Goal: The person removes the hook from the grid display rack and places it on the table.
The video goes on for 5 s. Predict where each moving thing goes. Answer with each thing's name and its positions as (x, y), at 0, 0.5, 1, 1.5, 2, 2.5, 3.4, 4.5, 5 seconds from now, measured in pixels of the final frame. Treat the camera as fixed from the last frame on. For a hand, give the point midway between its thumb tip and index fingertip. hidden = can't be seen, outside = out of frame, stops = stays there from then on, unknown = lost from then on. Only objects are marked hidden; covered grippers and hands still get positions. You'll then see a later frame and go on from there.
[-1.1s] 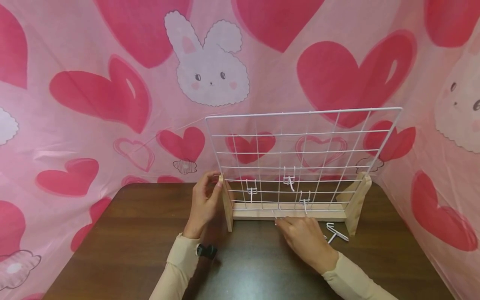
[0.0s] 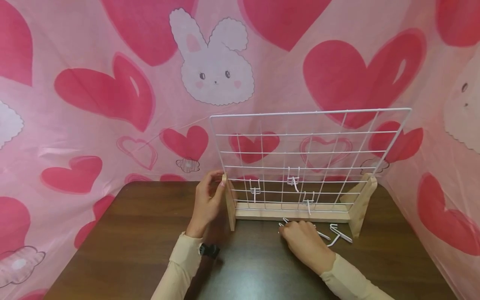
white metal hook: (285, 223) (286, 226) (286, 227) (287, 232) (290, 237) stops
right hand: (288, 236) (287, 239) (288, 240) (283, 241) (278, 230) (279, 222) (288, 205) (295, 186) (296, 186)

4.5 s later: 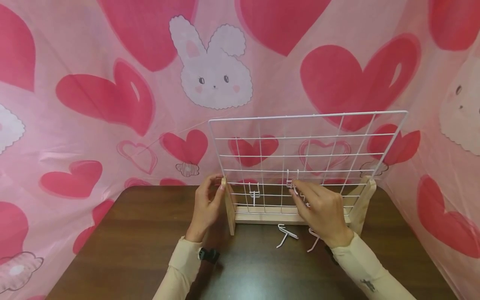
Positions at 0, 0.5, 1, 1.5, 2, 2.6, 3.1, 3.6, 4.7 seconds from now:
white metal hook: (293, 182) (294, 179) (297, 175) (293, 184) (283, 193) (277, 201) (272, 206) (268, 209) (262, 220)
right hand: (293, 188) (294, 188) (297, 186) (293, 193) (283, 201) (277, 209) (274, 214) (269, 218) (269, 230)

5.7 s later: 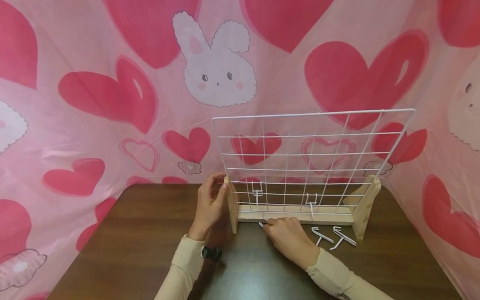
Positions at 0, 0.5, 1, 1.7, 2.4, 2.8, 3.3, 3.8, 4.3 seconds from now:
white metal hook: (265, 224) (262, 230) (260, 232) (260, 234) (258, 233) (263, 234) stops
right hand: (272, 234) (269, 242) (265, 246) (263, 246) (258, 241) (258, 229) (263, 211) (260, 204) (256, 201)

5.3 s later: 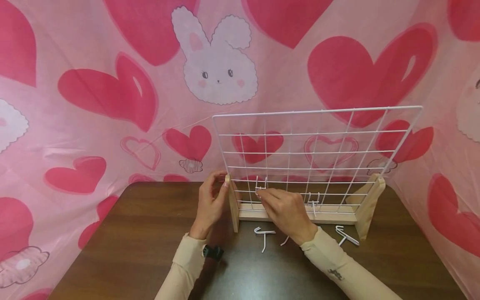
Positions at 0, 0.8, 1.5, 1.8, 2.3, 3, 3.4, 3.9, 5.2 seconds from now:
white metal hook: (261, 188) (260, 189) (265, 194) (268, 201) (275, 212) (278, 228) (280, 235) (279, 243) (281, 241)
right hand: (258, 197) (258, 198) (264, 205) (267, 211) (275, 222) (279, 238) (283, 246) (287, 256) (290, 257)

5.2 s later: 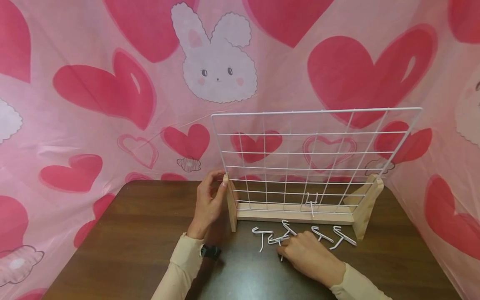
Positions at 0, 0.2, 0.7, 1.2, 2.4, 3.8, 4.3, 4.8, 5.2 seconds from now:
right hand: (288, 257) (288, 257) (289, 258) (285, 255) (295, 227) (310, 214) stops

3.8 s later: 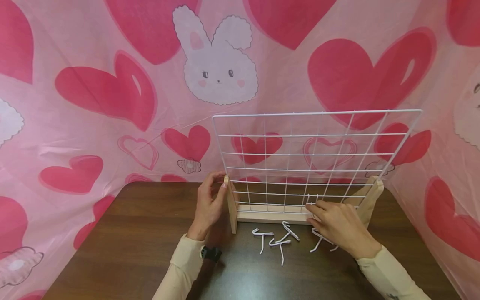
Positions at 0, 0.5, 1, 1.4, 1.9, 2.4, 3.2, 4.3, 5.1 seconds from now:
white metal hook: (312, 203) (312, 203) (312, 203) (312, 204) (313, 202) (316, 201) (310, 225) (304, 242) (298, 251)
right hand: (310, 215) (311, 213) (313, 214) (313, 213) (315, 210) (318, 210) (317, 234) (315, 257) (307, 270)

